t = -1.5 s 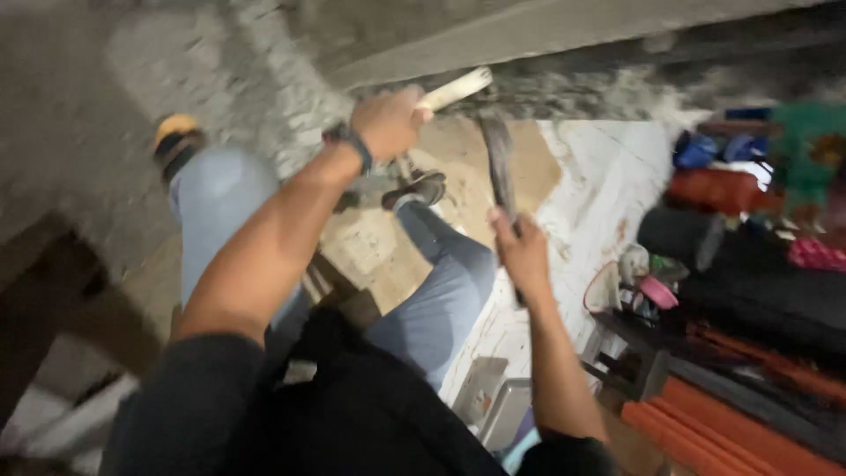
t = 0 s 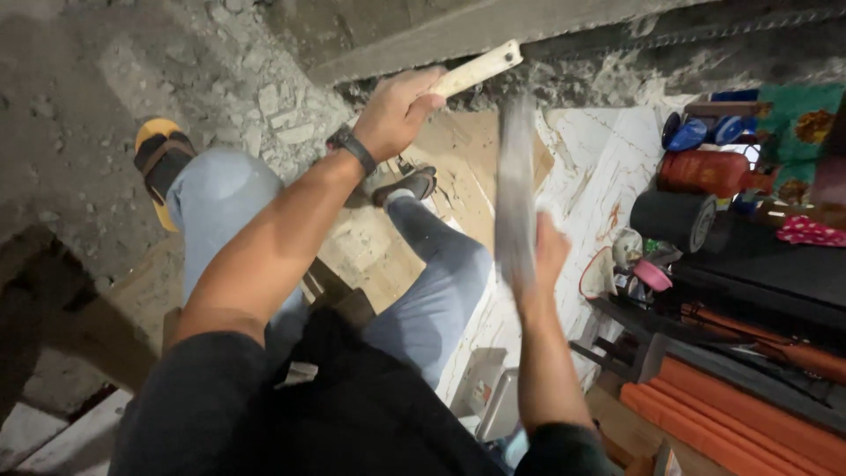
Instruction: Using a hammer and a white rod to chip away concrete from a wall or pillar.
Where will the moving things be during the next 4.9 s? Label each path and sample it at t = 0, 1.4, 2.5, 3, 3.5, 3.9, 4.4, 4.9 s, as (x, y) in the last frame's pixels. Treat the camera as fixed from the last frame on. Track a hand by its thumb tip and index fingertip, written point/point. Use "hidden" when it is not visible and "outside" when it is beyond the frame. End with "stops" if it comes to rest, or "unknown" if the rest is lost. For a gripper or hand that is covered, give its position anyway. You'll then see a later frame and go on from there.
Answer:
white rod chisel: (457, 79) (434, 74) (442, 84) (419, 66) (434, 78) (438, 79) (346, 89) (430, 72)
claw hammer: (516, 198) (422, 230) (498, 152) (414, 228) (423, 228) (458, 155) (441, 202) (396, 242)
left hand: (435, 97)/(439, 69) (413, 91)/(425, 76) (419, 95)/(423, 94) (394, 84)/(397, 88) (411, 92)/(421, 80) (413, 92)/(419, 78) (334, 104)/(324, 103) (407, 90)/(414, 61)
right hand: (517, 212)/(519, 232) (422, 265)/(418, 295) (490, 191)/(502, 207) (419, 271)/(434, 278) (426, 268)/(445, 264) (462, 190)/(491, 205) (435, 224)/(434, 243) (388, 274)/(396, 295)

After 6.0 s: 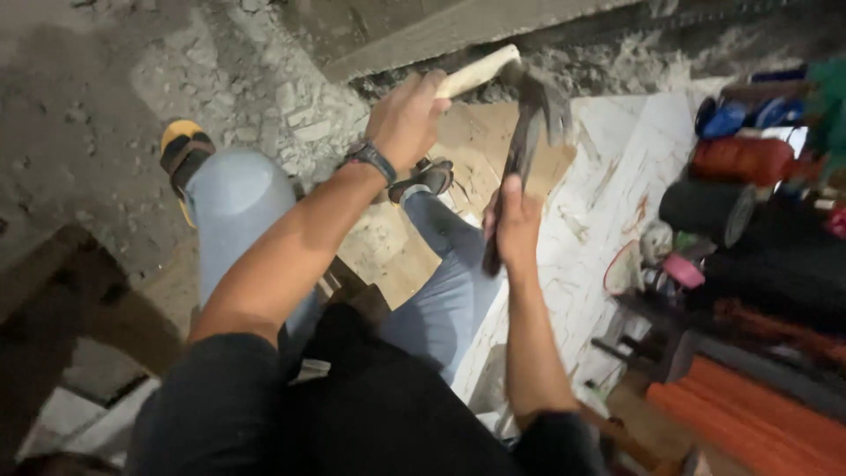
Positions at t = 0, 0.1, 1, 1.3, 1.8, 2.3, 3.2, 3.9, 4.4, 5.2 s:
white rod chisel: (463, 79) (473, 79) (470, 83) (476, 82) (474, 80) (466, 79) (449, 78) (488, 107) (476, 91) (484, 80)
claw hammer: (522, 152) (514, 165) (513, 221) (597, 262) (579, 218) (541, 224) (488, 237) (469, 239) (462, 243) (551, 178)
left hand: (445, 100)/(448, 76) (442, 111)/(435, 100) (442, 104)/(442, 85) (447, 103)/(446, 86) (448, 98)/(443, 85) (443, 91)/(434, 84) (419, 90)/(430, 69) (464, 119)/(462, 102) (462, 106)/(450, 95) (460, 98)/(445, 97)
right hand: (518, 177)/(496, 206) (506, 203)/(482, 226) (498, 254)/(475, 270) (542, 252)/(524, 232) (538, 218)/(524, 203) (513, 251)/(493, 247) (467, 256)/(458, 274) (445, 266)/(442, 284) (442, 271)/(438, 290) (520, 201)/(508, 199)

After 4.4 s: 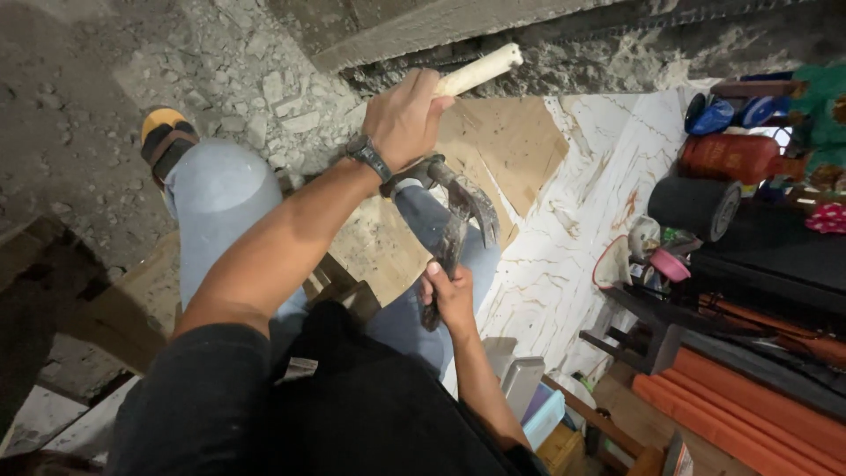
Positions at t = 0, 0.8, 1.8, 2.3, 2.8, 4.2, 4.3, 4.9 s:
white rod chisel: (461, 79) (468, 68) (397, 88) (289, 232) (189, 242) (170, 185) (186, 172) (185, 190)
claw hammer: (453, 235) (541, 166) (412, 212) (389, 193) (345, 214) (341, 263) (342, 255) (369, 233)
left hand: (447, 95)/(434, 84) (445, 87)/(429, 86) (399, 113)/(372, 96) (321, 247)/(289, 215) (225, 254)/(169, 209) (214, 195)/(204, 165) (211, 192)/(196, 158) (206, 210)/(172, 185)
right hand: (434, 264)/(432, 284) (510, 191)/(498, 189) (402, 224)/(404, 234) (380, 194)/(379, 198) (338, 207)/(335, 206) (338, 252)/(341, 251) (334, 244)/(335, 241) (363, 222)/(361, 229)

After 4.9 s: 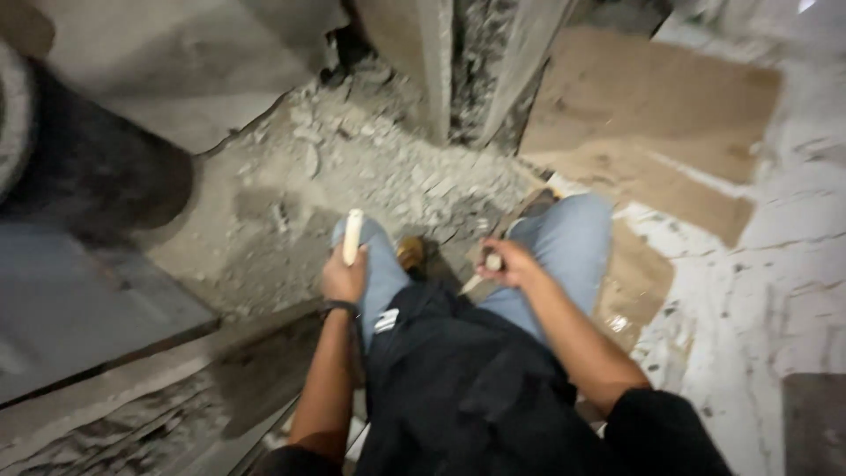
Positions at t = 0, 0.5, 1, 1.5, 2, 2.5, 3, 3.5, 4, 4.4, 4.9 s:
white rod chisel: (352, 242) (357, 251) (357, 250) (356, 252) (343, 257) (345, 262) (344, 242) (377, 199) (421, 101) (429, 90) (423, 88)
claw hammer: (490, 250) (490, 263) (490, 260) (491, 253) (483, 244) (480, 242) (472, 240) (468, 205) (539, 203) (555, 183) (520, 119)
left hand: (362, 249)/(348, 242) (370, 256)/(353, 251) (372, 257)/(354, 251) (370, 258)/(352, 253) (357, 252)/(341, 245) (358, 255)/(346, 259) (353, 251)/(336, 240) (391, 216)/(374, 211) (422, 125)/(417, 108) (423, 115)/(415, 98) (417, 111)/(410, 96)
right hand: (480, 242)/(484, 249) (481, 248)/(483, 256) (483, 250)/(484, 258) (483, 250)/(486, 259) (483, 241)/(479, 248) (481, 236)/(479, 244) (477, 239)/(475, 246) (477, 244)/(467, 225) (516, 246)/(524, 244) (528, 223)/(533, 224) (504, 175)/(509, 170)

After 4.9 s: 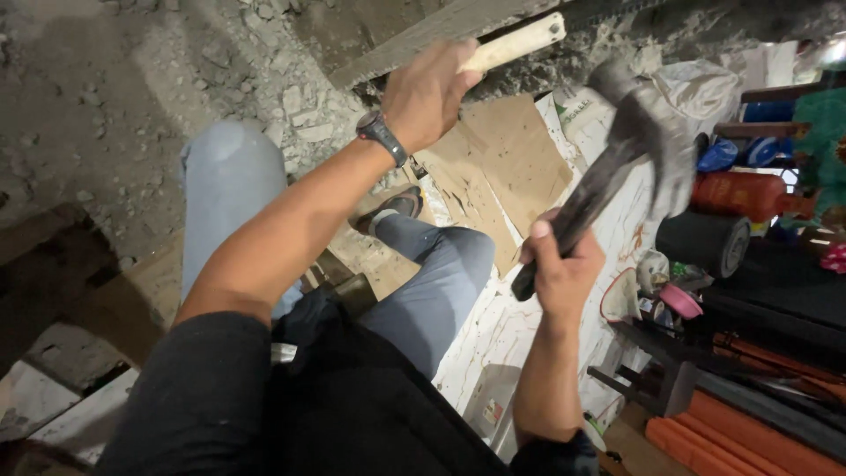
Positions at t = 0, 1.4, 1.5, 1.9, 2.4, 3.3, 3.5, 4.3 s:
white rod chisel: (500, 50) (493, 41) (487, 47) (497, 21) (467, 43) (487, 27) (487, 36) (490, 33)
claw hammer: (598, 185) (589, 101) (611, 103) (608, 82) (581, 146) (588, 78) (630, 76) (584, 47)
left hand: (472, 72)/(472, 43) (458, 64)/(467, 37) (453, 65)/(467, 36) (458, 54)/(471, 35) (452, 61)/(439, 60) (458, 52)/(457, 47) (462, 56)/(464, 47) (449, 64)/(461, 64)
right hand: (540, 228)/(542, 223) (585, 142)/(578, 174) (603, 158)/(585, 169) (601, 133)/(584, 164) (589, 163)/(556, 196) (582, 124)/(613, 147) (613, 127)/(617, 143) (583, 107)/(617, 132)

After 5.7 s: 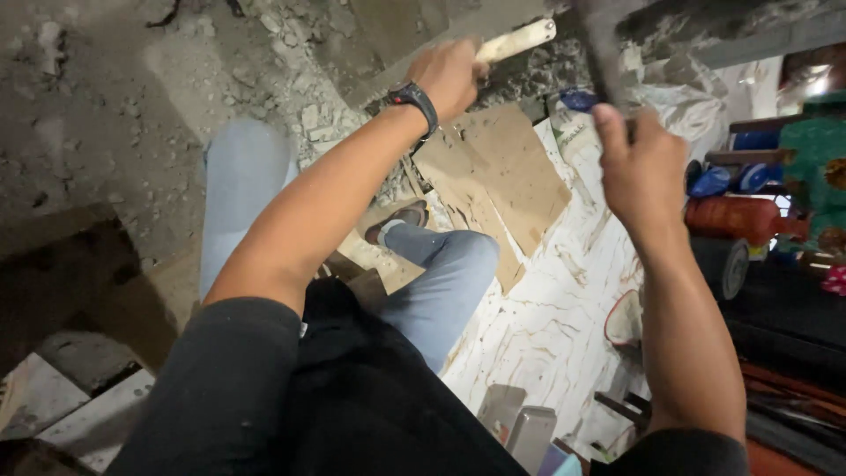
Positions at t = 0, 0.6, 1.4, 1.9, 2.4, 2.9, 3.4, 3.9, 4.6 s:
white rod chisel: (501, 48) (495, 60) (490, 63) (376, 160) (480, 90) (477, 76) (478, 86) (471, 80) (467, 86)
claw hammer: (607, 66) (633, 82) (589, 106) (478, 267) (453, 266) (452, 264) (465, 200) (475, 167) (499, 130)
left hand: (463, 78)/(467, 73) (473, 80)/(465, 77) (456, 81)/(459, 75) (367, 168)/(359, 165) (464, 103)/(468, 83) (461, 95)/(461, 79) (459, 104)/(462, 85) (450, 98)/(450, 78) (448, 104)/(446, 80)
right hand: (602, 118)/(618, 144) (615, 133)/(620, 130) (588, 137)/(604, 168) (461, 291)/(468, 306) (438, 293)/(447, 308) (435, 286)/(445, 302) (448, 246)/(465, 246) (472, 209)/(487, 218) (489, 182)/(491, 200)

